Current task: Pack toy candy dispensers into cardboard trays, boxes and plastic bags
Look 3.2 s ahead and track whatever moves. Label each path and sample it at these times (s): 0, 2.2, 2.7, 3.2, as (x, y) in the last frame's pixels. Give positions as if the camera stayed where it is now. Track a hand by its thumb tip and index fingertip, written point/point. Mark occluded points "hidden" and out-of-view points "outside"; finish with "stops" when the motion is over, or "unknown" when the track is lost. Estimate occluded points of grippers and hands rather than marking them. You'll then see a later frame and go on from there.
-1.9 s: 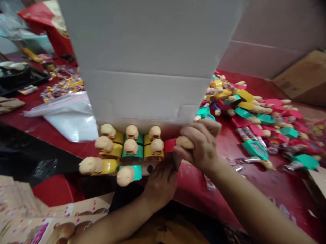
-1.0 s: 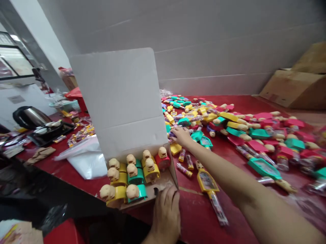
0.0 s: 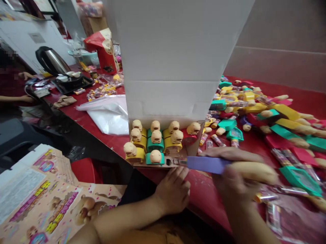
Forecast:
purple toy candy dispenser: (216, 166) (168, 166) stops
left hand: (189, 193)/(188, 184) (187, 195)/(190, 195) (235, 241)/(222, 219) (188, 206)/(188, 189)
right hand: (220, 166)/(220, 159) outside unknown

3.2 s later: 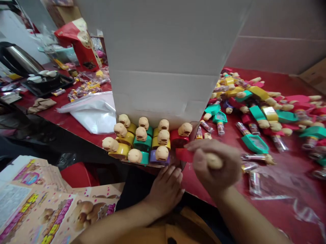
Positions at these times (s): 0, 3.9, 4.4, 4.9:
printed cardboard display box: (155, 112) (155, 112) (155, 112) (176, 201)
red toy candy dispenser: (195, 157) (182, 140) (182, 140) hidden
left hand: (184, 189)/(183, 174) (129, 174)/(135, 161) (82, 68)/(122, 70) (128, 219)/(129, 177)
right hand: (201, 151)/(201, 155) (194, 158)/(196, 147) (232, 155)/(222, 151) outside/(201, 211)

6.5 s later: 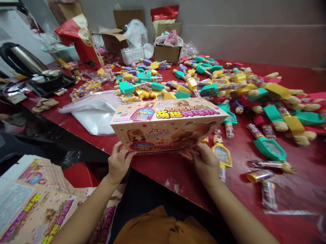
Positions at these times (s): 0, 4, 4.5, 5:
printed cardboard display box: (167, 127) (167, 159) stops

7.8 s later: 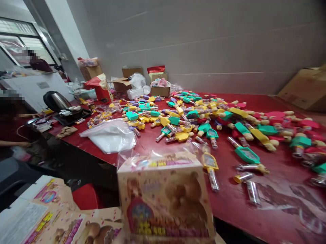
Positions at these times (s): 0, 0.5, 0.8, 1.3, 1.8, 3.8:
printed cardboard display box: hidden (162, 171) (167, 168) (152, 166) (114, 172) (166, 164)
clear plastic bag: hidden (172, 165) (171, 154) (159, 146) (128, 153) (171, 147)

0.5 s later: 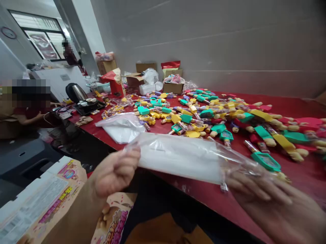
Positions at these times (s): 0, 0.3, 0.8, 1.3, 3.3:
printed cardboard display box: (178, 159) (182, 160) (172, 157) (148, 155) (178, 157)
clear plastic bag: (186, 157) (184, 147) (173, 138) (145, 140) (186, 140)
left hand: (139, 154)/(126, 156) (139, 135)/(141, 135) (141, 120)/(127, 114) (137, 119)/(132, 108) (161, 106)/(153, 108)

